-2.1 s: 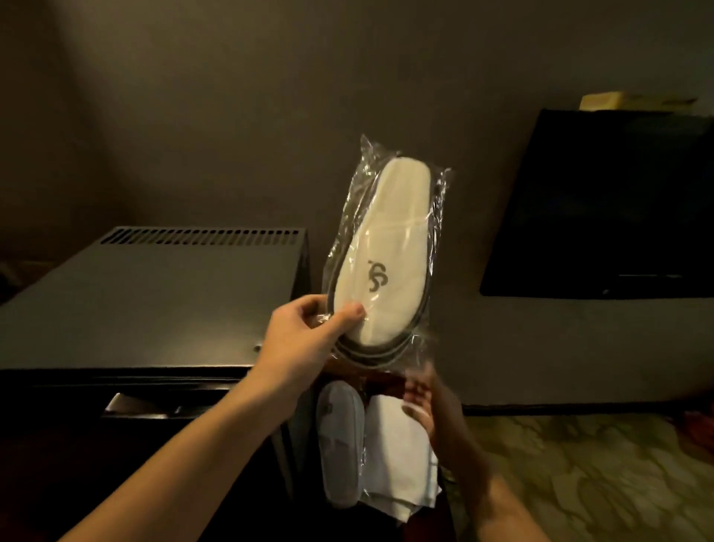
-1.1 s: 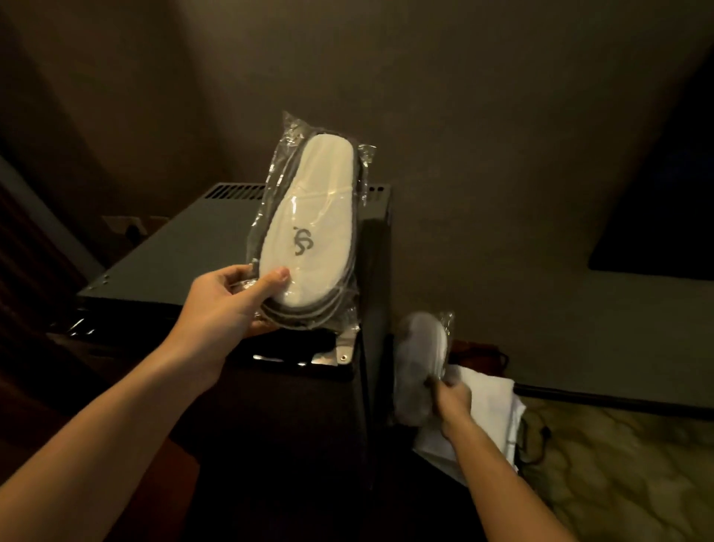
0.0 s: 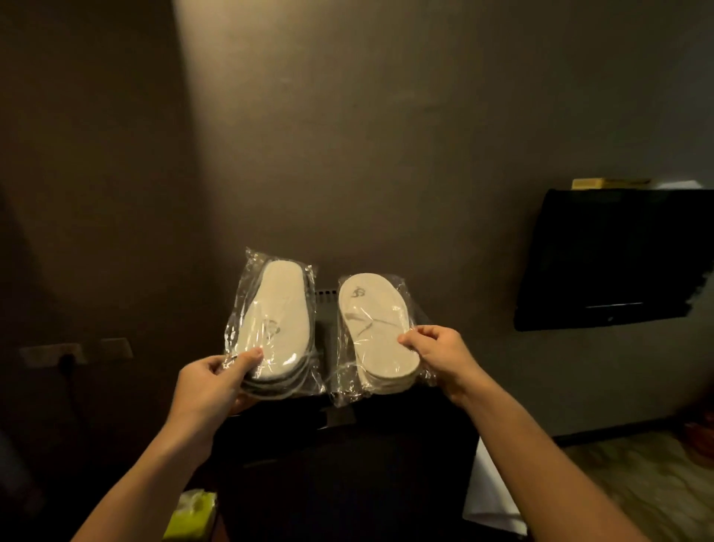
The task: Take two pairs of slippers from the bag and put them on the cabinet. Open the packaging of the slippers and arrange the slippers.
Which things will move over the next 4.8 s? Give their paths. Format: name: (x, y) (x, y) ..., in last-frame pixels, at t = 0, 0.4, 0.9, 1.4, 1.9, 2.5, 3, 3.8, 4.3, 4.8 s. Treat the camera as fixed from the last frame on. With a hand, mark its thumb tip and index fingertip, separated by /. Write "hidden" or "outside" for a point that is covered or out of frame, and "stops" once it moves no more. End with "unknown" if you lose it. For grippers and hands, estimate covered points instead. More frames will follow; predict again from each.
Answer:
pair of white slippers with dark trim: (277, 326) (286, 343) (301, 348) (307, 329) (284, 325) (320, 312) (349, 316) (338, 334) (374, 314) (355, 301)
pair of all-white slippers: (377, 331) (385, 332) (404, 317) (389, 304) (409, 319) stops
clear plastic slipper bag: (276, 324) (286, 342) (300, 348) (310, 330) (282, 324) (316, 311) (346, 316) (341, 327) (366, 318) (353, 299)
clear plastic slipper bag: (379, 336) (390, 336) (396, 328) (385, 326) (398, 308) stops
left hand: (263, 352)/(261, 366) (280, 356)/(265, 382) (307, 357)/(287, 325) (335, 357)/(319, 321) (255, 335)/(268, 324) (251, 336)/(246, 316) (249, 332)/(237, 284) (272, 351)/(251, 318) (345, 327)/(338, 279) (296, 336)/(273, 286)
right hand: (399, 340)/(401, 341) (414, 339)/(417, 341) (402, 341)/(405, 318) (386, 334)/(381, 318) (356, 334)/(348, 318) (429, 292)/(410, 288) (452, 334)/(455, 314) (431, 331)/(426, 309) (421, 337)/(424, 319) (444, 325)/(449, 306)

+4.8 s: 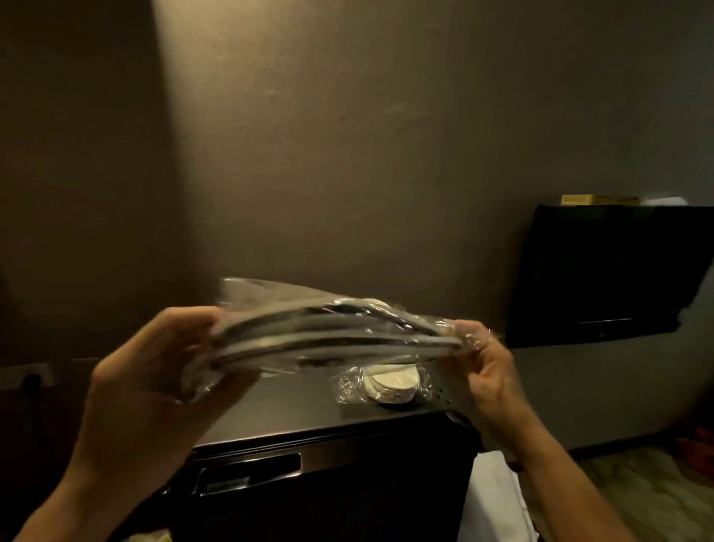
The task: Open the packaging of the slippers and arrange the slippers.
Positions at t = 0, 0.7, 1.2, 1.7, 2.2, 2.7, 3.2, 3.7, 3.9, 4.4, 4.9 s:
pair of white slippers with dark trim: (332, 334) (281, 358) (357, 329) (326, 328) (279, 347) (286, 339) (253, 338) (248, 326) (251, 335) (276, 353) (333, 348)
clear plastic slipper bag: (330, 332) hidden (351, 321) (305, 331) (248, 356) (268, 334) (234, 366) (240, 329) (239, 339) (243, 349) (181, 331)
left hand: (258, 383)/(236, 322) (281, 362)/(267, 344) (286, 384)/(273, 353) (336, 428)/(304, 374) (268, 369)/(303, 368) (302, 363)/(322, 367) (265, 344)/(289, 353) (280, 349)/(301, 345) (287, 356)/(309, 356) (265, 338)/(306, 344) (234, 333)/(222, 328)
right hand: (432, 357)/(436, 336) (335, 365)/(307, 324) (463, 296)/(466, 273) (280, 381)/(282, 343) (298, 440)/(296, 367) (328, 397)/(320, 379) (368, 413)/(347, 414) (335, 390)/(336, 365) (323, 371)/(326, 369) (355, 363)/(353, 359) (411, 360)/(408, 354)

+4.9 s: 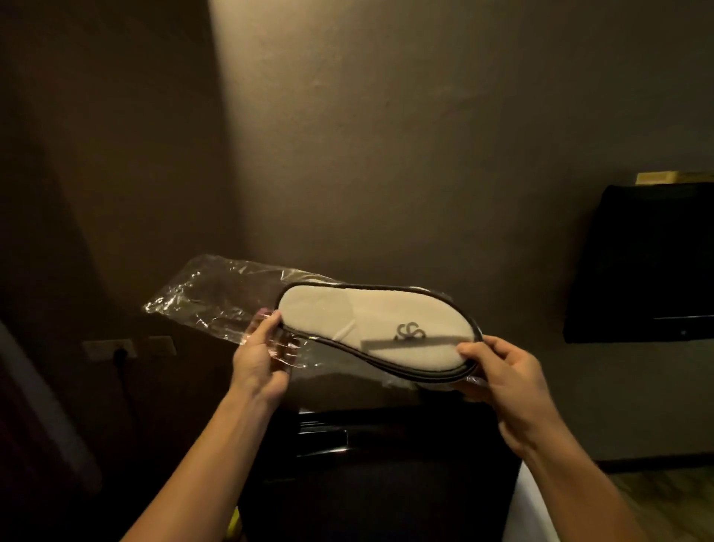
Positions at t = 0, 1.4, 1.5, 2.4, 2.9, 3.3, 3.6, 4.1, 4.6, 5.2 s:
pair of white slippers with dark trim: (378, 330) (309, 329) (314, 330) (302, 335) (329, 327) stops
pair of all-white slippers: (417, 322) (417, 322) (417, 322) (417, 322) (424, 334) (417, 288) (387, 281) (362, 272) (357, 277) (423, 305)
clear plastic slipper bag: (242, 307) (307, 401) (313, 392) (319, 337) stops
clear plastic slipper bag: (425, 324) (425, 324) (425, 324) (425, 324) (422, 342) (416, 292) (400, 298) (371, 281) (360, 288) (358, 277)
left hand: (285, 316)/(274, 311) (314, 346)/(315, 346) (317, 348)/(317, 354) (320, 306)/(311, 307) (423, 342)/(410, 355) (414, 308)/(412, 307) (388, 292)/(396, 303) (381, 294)/(390, 303) (376, 298)/(390, 307) (380, 289)/(377, 289)
right hand: (457, 348)/(454, 342) (338, 307)/(351, 299) (330, 334)/(340, 327) (385, 312)/(399, 292) (420, 364)/(444, 350) (459, 361)/(455, 344) (493, 375)/(483, 367) (460, 315)/(458, 317) (423, 335)/(428, 322) (475, 345)/(470, 334)

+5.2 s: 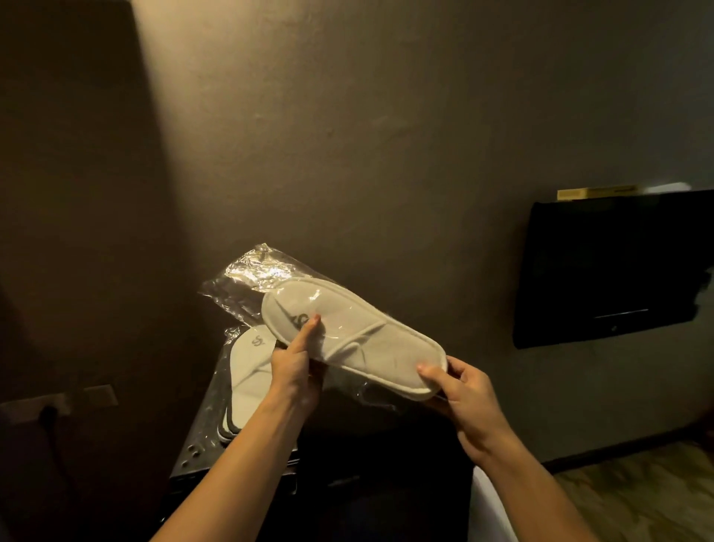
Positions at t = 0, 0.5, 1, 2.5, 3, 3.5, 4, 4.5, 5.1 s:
pair of all-white slippers: (354, 338) (405, 349) (420, 295) (377, 311) (359, 313) (360, 354) (359, 348) (361, 345) (347, 348)
clear plastic slipper bag: (292, 313) (276, 302) (310, 319) (346, 297) (402, 290) (384, 420) (378, 381) (377, 378) (323, 381)
left hand: (323, 319)/(322, 319) (303, 316)/(294, 309) (311, 330)/(296, 312) (360, 305)/(371, 300) (348, 316)/(362, 318) (357, 364)/(350, 365) (353, 362)/(347, 359) (352, 356)/(344, 357) (248, 351)/(248, 343)
right hand: (418, 368)/(414, 356) (476, 366)/(470, 357) (486, 335)/(475, 333) (397, 343)/(389, 348) (382, 345)/(391, 341) (373, 361)/(393, 359) (372, 351)/(388, 340) (373, 350)/(383, 349) (340, 344)/(341, 342)

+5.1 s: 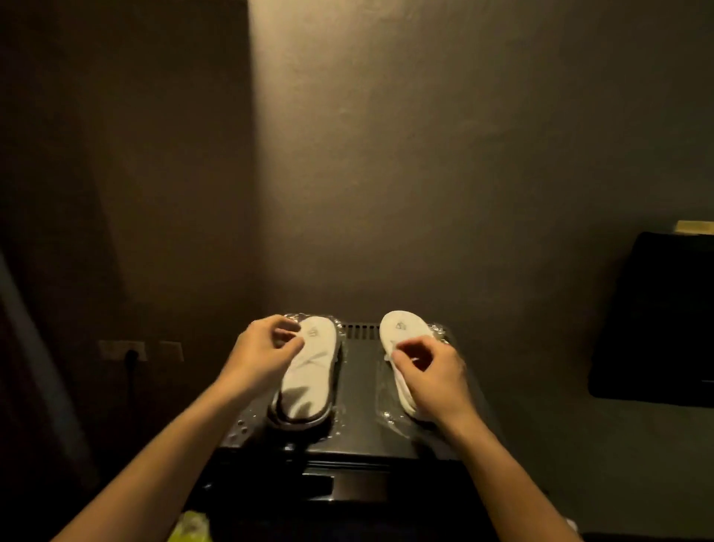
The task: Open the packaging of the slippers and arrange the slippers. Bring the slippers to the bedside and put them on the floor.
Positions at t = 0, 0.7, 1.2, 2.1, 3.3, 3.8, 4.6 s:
pair of white slippers with dark trim: (309, 370) (300, 358) (323, 311) (343, 293) (345, 314) (333, 322) (375, 399)
left hand: (303, 342)/(304, 334) (292, 382)/(286, 391) (283, 364)/(286, 353) (307, 359)/(315, 348) (296, 378)/(308, 363) (287, 393)/(298, 372) (338, 493)/(359, 459)
right hand: (395, 354)/(396, 352) (303, 392)/(320, 394) (341, 366)/(354, 358) (356, 357)/(362, 346) (391, 371)/(376, 355) (386, 387)/(370, 373) (372, 497)/(410, 479)

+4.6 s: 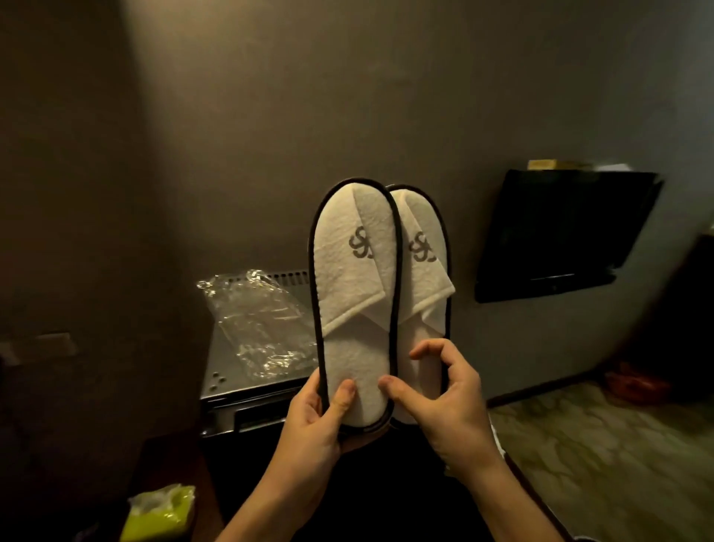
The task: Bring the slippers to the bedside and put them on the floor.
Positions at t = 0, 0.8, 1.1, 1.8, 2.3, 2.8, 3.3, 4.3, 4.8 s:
pair of white slippers with dark trim: (378, 304) outside hidden outside hidden hidden hidden hidden hidden
left hand: (355, 386)/(360, 362) outside outside outside outside unknown
right hand: (381, 382)/(409, 360) outside unknown

